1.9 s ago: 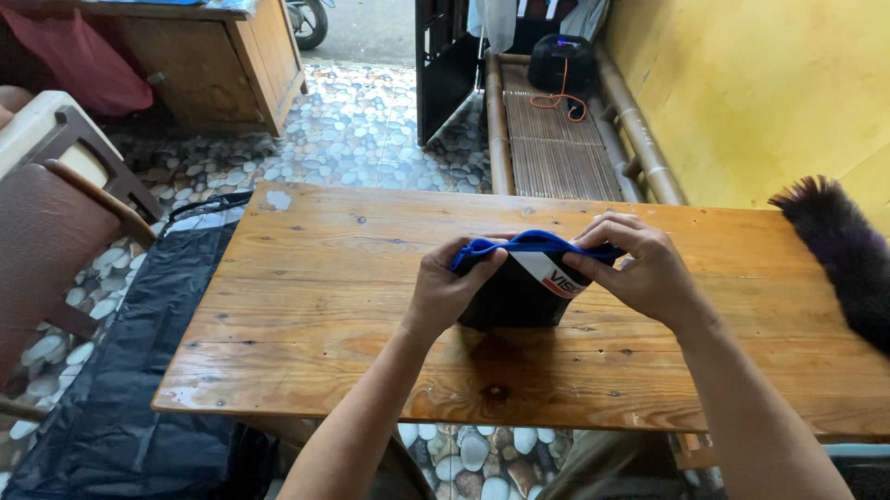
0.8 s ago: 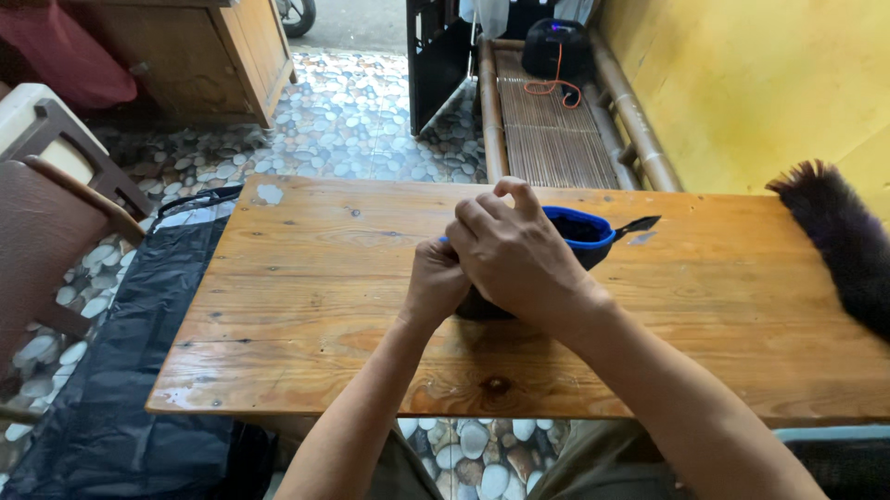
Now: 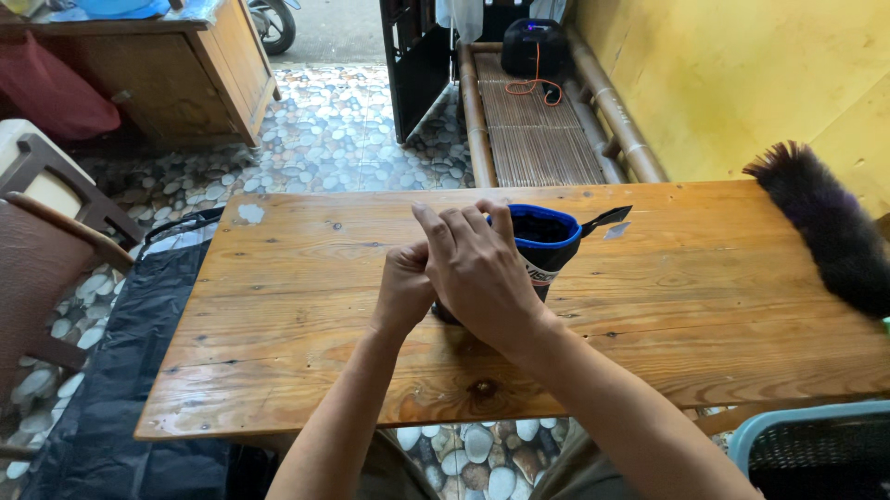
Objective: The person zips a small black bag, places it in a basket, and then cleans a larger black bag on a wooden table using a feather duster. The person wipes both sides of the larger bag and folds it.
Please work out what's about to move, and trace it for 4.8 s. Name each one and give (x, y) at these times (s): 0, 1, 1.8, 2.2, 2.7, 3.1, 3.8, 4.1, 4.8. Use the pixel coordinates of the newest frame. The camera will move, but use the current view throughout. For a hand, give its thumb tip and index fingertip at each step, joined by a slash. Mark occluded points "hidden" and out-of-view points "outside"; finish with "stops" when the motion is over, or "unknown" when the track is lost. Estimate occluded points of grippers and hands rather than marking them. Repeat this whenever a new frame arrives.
small black zip bag: (535, 264) (540, 262) (546, 257) (552, 247) (466, 286) (465, 294) (468, 261) (470, 259) (497, 249)
left hand: (465, 258)/(462, 264) (444, 251)/(448, 211) (446, 244)/(437, 231) (454, 241)/(448, 228) (450, 240)/(444, 225) (448, 238)/(443, 229) (405, 224)/(397, 223) (435, 214)/(426, 210) (457, 206)/(444, 226)
right hand: (431, 247)/(413, 207) (450, 230)/(441, 222) (458, 226)/(451, 225) (465, 221)/(463, 212) (458, 222)/(452, 211) (463, 223)/(455, 215) (555, 203)/(553, 192) (464, 258)/(470, 184) (533, 210)/(533, 232)

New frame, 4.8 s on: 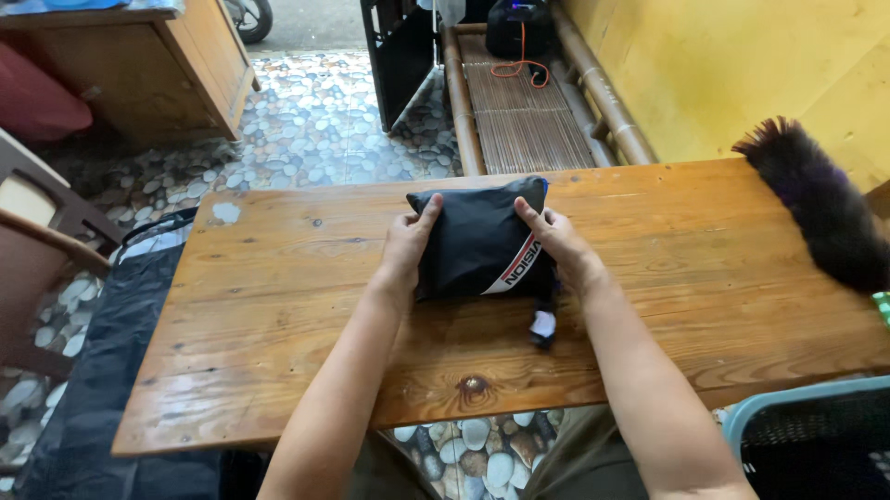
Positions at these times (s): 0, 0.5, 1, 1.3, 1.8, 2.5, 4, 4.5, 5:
small black zip bag: (481, 240) (481, 238) (495, 239) (491, 243) (494, 240) (490, 258) (497, 239) (461, 211) (483, 192)
left hand: (438, 198)/(427, 218) (444, 196)/(438, 213) (465, 215)/(454, 231) (472, 215)/(455, 233) (467, 220)/(446, 246) (491, 239)/(461, 213) (497, 247)/(474, 238) (422, 196)/(424, 232) (448, 202)/(444, 213)
right hand: (516, 199)/(517, 221) (505, 209)/(515, 213) (531, 211)/(544, 221) (516, 215)/(529, 218) (548, 196)/(576, 157) (492, 204)/(514, 223) (519, 177)/(531, 211) (500, 209)/(503, 216) (528, 202)/(530, 192)

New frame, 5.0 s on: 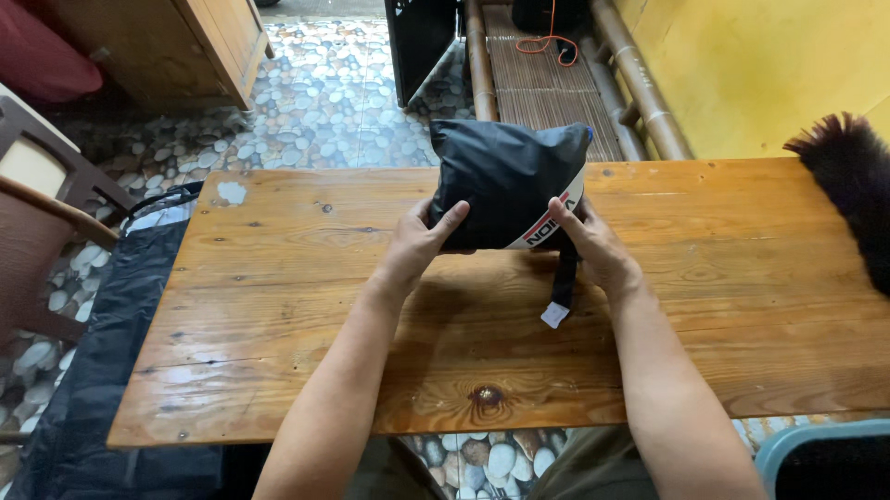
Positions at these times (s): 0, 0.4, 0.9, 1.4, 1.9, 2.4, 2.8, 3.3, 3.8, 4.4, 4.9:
small black zip bag: (509, 186) (512, 187) (504, 206) (497, 217) (513, 227) (518, 226) (516, 232) (512, 229) (520, 205) (498, 241) (495, 244)
left hand: (472, 197)/(465, 207) (451, 190)/(456, 196) (471, 189)/(458, 208) (460, 191)/(444, 195) (483, 193)/(469, 208) (486, 197)/(471, 205) (493, 195)/(474, 218) (485, 191)/(468, 217) (504, 208)/(474, 215) (507, 229)/(476, 189) (502, 231)/(469, 208)
right hand: (558, 200)/(560, 187) (554, 203)/(552, 205) (544, 197)/(544, 200) (545, 192)/(540, 200) (549, 191)/(555, 206) (577, 174)/(561, 197) (559, 180)/(557, 203) (566, 173)/(554, 206) (550, 183)/(555, 198) (503, 230)/(518, 197) (496, 227)/(512, 204)

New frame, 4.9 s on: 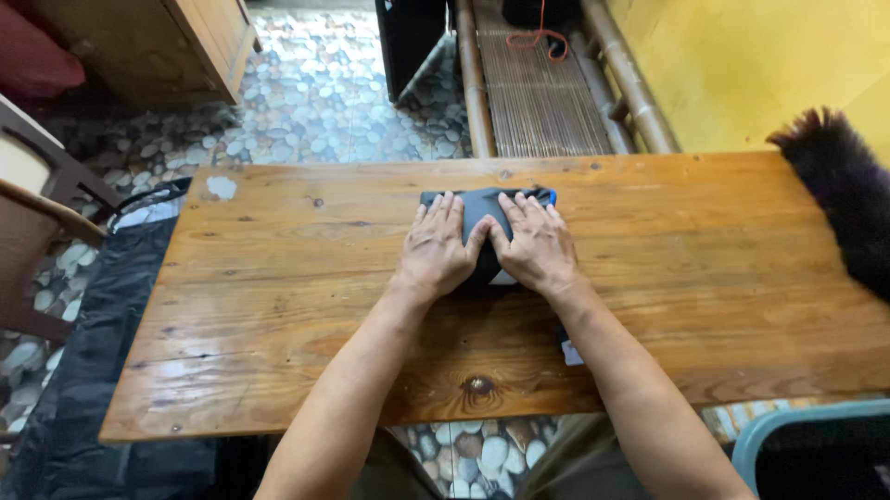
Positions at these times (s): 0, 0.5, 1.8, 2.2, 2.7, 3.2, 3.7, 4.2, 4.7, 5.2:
small black zip bag: (485, 236) (485, 236) (482, 237) (489, 235) (492, 209) (495, 223) (487, 227) (485, 219) (485, 210) (535, 206)
dark feather duster: (848, 197) (848, 197) (848, 197) (848, 197) (848, 197) (848, 197) (848, 197) (832, 186) (602, 188) (694, 156)
left hand: (491, 223)/(459, 201) (488, 224)/(457, 202) (455, 195)/(433, 208) (463, 196)/(444, 195) (469, 183)/(447, 185) (472, 183)/(451, 198) (441, 182)/(439, 195) (448, 188)/(447, 194) (452, 195)/(447, 195) (498, 237)/(498, 199)
right hand: (486, 220)/(501, 197) (487, 217)/(501, 199) (491, 215)/(490, 185) (503, 208)/(503, 180) (530, 175)/(533, 174) (534, 182)/(540, 184) (774, 202)/(804, 196) (859, 269)/(878, 274) (677, 303)/(648, 248) (779, 292)/(772, 239)

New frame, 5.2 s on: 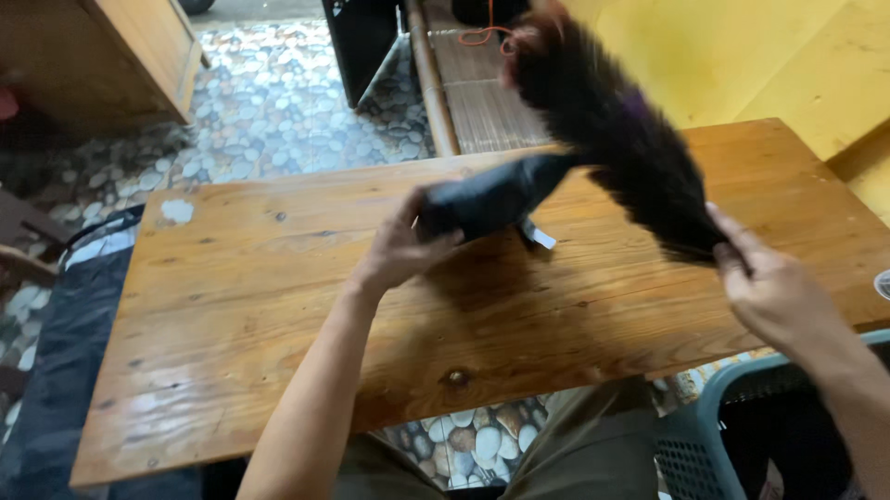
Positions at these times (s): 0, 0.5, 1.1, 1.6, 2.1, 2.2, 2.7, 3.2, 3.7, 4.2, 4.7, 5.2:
small black zip bag: (489, 199) (512, 248) (502, 245) (479, 204) (430, 210) (433, 213) (431, 216) (423, 225) (430, 226) (430, 234) stops
dark feather duster: (623, 139) (665, 196) (771, 163) (679, 128) stops
left hand: (457, 231)/(453, 194) (439, 273)/(488, 269) (439, 287)/(480, 240) (438, 237)/(426, 213) (408, 214)/(385, 203) (414, 214)/(390, 202) (399, 205)/(385, 206) (393, 201)/(373, 220) (394, 202)/(378, 224) (392, 196)/(382, 228) (394, 195)/(387, 216) (354, 191)/(366, 200)
right hand: (718, 257)/(709, 208) (709, 312)/(684, 261) (827, 240)/(825, 204) (658, 162)/(659, 140) (457, 199)/(464, 188) (462, 200)/(468, 190) (459, 203)/(467, 196) (448, 209)/(458, 202) (453, 196)/(458, 203) (458, 183)/(464, 207) (475, 181)/(476, 205) (486, 153)/(474, 179)

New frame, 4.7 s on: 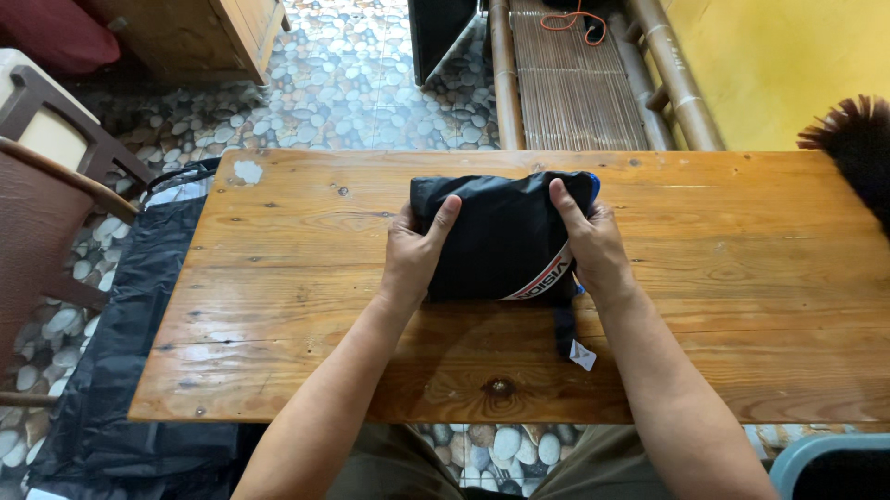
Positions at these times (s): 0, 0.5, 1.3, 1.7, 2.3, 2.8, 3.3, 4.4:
small black zip bag: (501, 236) (497, 239) (492, 239) (509, 262) (580, 213) (500, 220) (486, 237) (488, 230)
left hand: (465, 192)/(454, 212) (424, 181)/(434, 192) (406, 185)/(412, 197) (462, 211)/(473, 206) (528, 271)/(512, 210) (449, 205)/(452, 201) (439, 193)/(438, 215) (485, 202)/(465, 213)
right hand: (552, 186)/(548, 212) (573, 159)/(553, 185) (583, 174)/(571, 162) (496, 223)/(518, 196) (695, 181)/(647, 177) (541, 195)/(548, 199) (514, 213)/(528, 216) (501, 217)/(517, 209)

